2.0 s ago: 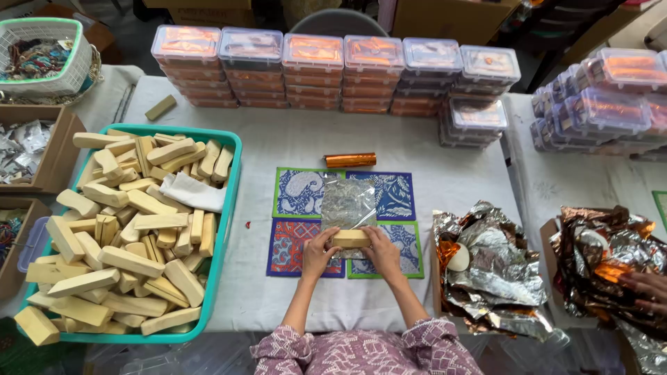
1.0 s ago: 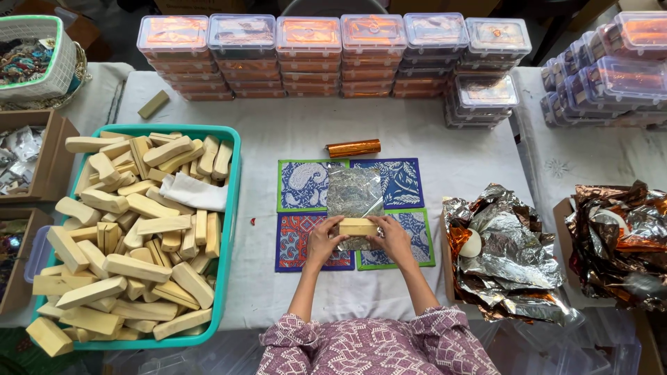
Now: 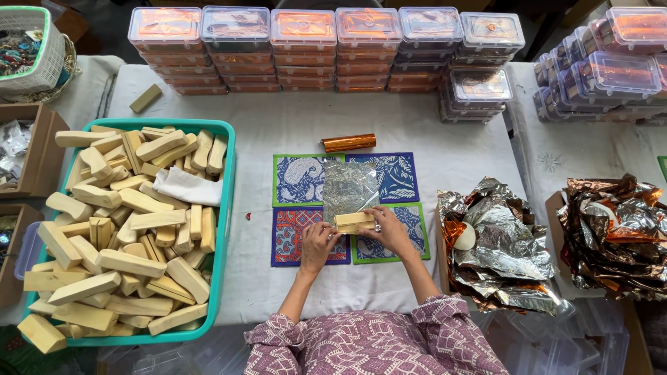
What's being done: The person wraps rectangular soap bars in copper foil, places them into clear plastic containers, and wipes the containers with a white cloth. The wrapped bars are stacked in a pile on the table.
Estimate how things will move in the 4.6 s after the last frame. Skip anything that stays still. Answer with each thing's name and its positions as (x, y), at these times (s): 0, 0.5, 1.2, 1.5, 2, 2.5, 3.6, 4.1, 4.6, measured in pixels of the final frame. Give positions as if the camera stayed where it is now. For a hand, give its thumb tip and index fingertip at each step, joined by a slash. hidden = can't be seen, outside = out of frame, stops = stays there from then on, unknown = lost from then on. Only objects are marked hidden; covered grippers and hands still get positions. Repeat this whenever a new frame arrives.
soap bar: (354, 222) (356, 220) (354, 218) (348, 220) (346, 219) (341, 220) (349, 209) (349, 208) (345, 204)
left hand: (339, 236)/(334, 232) (350, 234)/(350, 212) (348, 223)/(346, 213) (348, 221)/(345, 213) (346, 216)/(346, 212) (327, 222)/(318, 212) (349, 213)/(349, 205) (348, 210)/(348, 203) (348, 208)/(346, 196)
right hand: (361, 233)/(365, 211) (365, 228)/(366, 211) (364, 222)/(363, 210) (355, 232)/(352, 209) (357, 227)/(352, 212) (357, 228)/(352, 213) (356, 214)/(355, 205) (351, 218)/(353, 199) (358, 215)/(353, 195)

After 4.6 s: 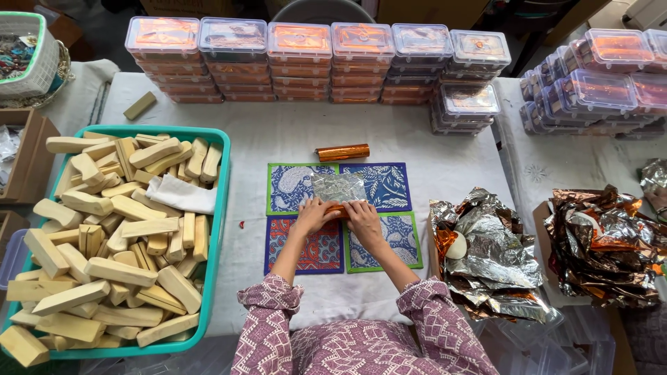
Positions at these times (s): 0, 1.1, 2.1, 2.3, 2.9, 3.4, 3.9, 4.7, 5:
soap bar: (336, 209) (339, 229) (344, 224) (341, 223) (340, 217) (338, 216) (337, 213) (346, 208) (344, 209)
copper and silver foil sheet: (339, 191) (339, 207) (338, 206) (339, 209) (340, 211) (338, 213) (337, 213) hidden hidden
left hand: (339, 214)/(337, 202) (335, 240)/(334, 219) (338, 235)/(338, 218) (338, 231)/(336, 219) (338, 222)/(331, 208) (334, 228)/(327, 210) (336, 223)/(327, 206) (335, 218)/(335, 203) (346, 219)/(335, 213)
right hand: (349, 220)/(344, 200) (352, 239)/(345, 218) (350, 232)/(344, 210) (348, 229)/(348, 215) (347, 225)/(348, 208) (346, 221)/(344, 199) (346, 222)/(343, 201) (343, 213)/(355, 181) (361, 205)/(373, 195)

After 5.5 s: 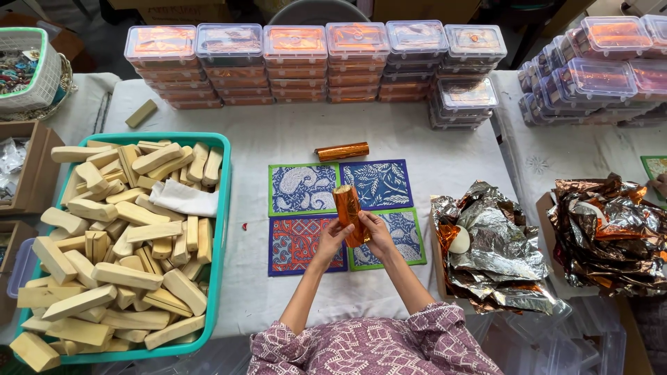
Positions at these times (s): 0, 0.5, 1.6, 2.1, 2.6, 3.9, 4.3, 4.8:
soap bar: (351, 215) (345, 231) (359, 226) (347, 230) (349, 225) (346, 222) (348, 188) (345, 153)
left hand: (352, 226)/(352, 217) (339, 232)/(334, 225) (344, 233)/(344, 223) (345, 234)/(343, 225) (341, 236)/(343, 217) (338, 234)/(333, 214) (339, 199)/(337, 180) (338, 169)/(333, 148)
right hand: (362, 213)/(357, 213) (352, 230)/(352, 225) (373, 218)/(380, 211) (355, 239)/(353, 223) (359, 233)/(353, 215) (360, 230)/(356, 207) (363, 195)/(359, 175) (361, 161)/(355, 142)

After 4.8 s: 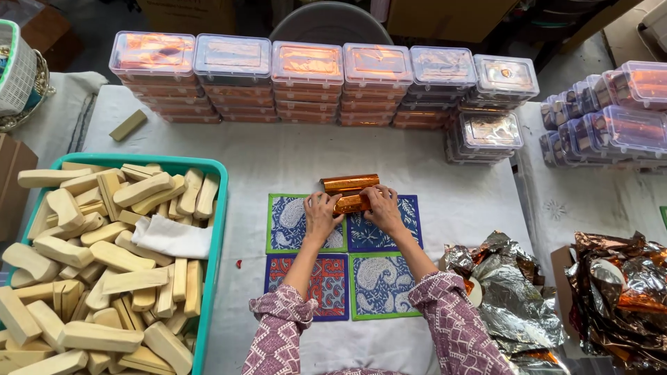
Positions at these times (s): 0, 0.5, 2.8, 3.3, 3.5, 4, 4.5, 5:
soap bar: (351, 203) (349, 199) (362, 228) stops
clear plastic container with hinged lid: hidden hidden hidden hidden hidden outside (449, 369) (366, 275)
left hand: (342, 216)/(338, 194) (341, 213)/(335, 193) (354, 323)/(351, 304) (355, 323)/(352, 304) (356, 323)/(352, 304) (355, 323)/(352, 304) (355, 323)/(347, 300) (331, 320)/(313, 298)
right hand: (368, 211)/(363, 191) (366, 210)/(362, 189) outside unknown

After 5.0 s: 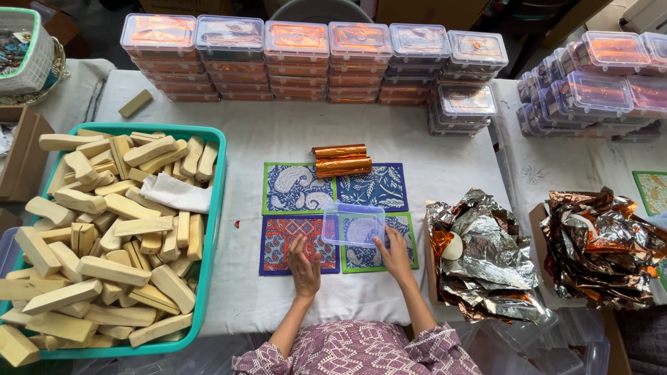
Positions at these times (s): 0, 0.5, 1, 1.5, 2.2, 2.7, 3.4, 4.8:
clear plastic container with hinged lid: (352, 225) (350, 227) (354, 241) (363, 219) (357, 231) (358, 229) (347, 228) (348, 224)
left hand: (318, 254)/(302, 237) (327, 213)/(317, 203) (338, 217)/(341, 204) (363, 250)/(358, 230) (345, 241)/(347, 228) (344, 234)/(346, 227) (325, 216)/(315, 195) (210, 192)/(178, 185)
right hand: (374, 240)/(386, 223) (370, 241)/(381, 224) (378, 237)/(381, 219) (372, 232)/(384, 227) (368, 239)/(400, 218) (366, 243)/(398, 217) (364, 256)/(367, 248) (391, 220)/(395, 199)

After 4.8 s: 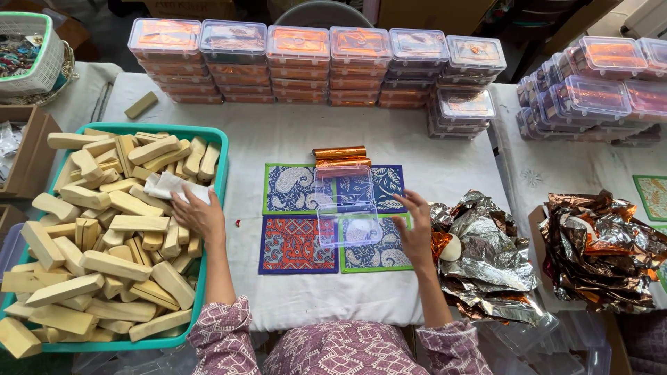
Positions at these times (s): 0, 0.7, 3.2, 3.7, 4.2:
white cloth: (175, 187) (358, 206) (357, 215) stops
left hand: (213, 190)/(182, 182) (344, 205)/(335, 190) (347, 247)/(321, 217) stops
right hand: (392, 217)/(396, 196) outside unknown

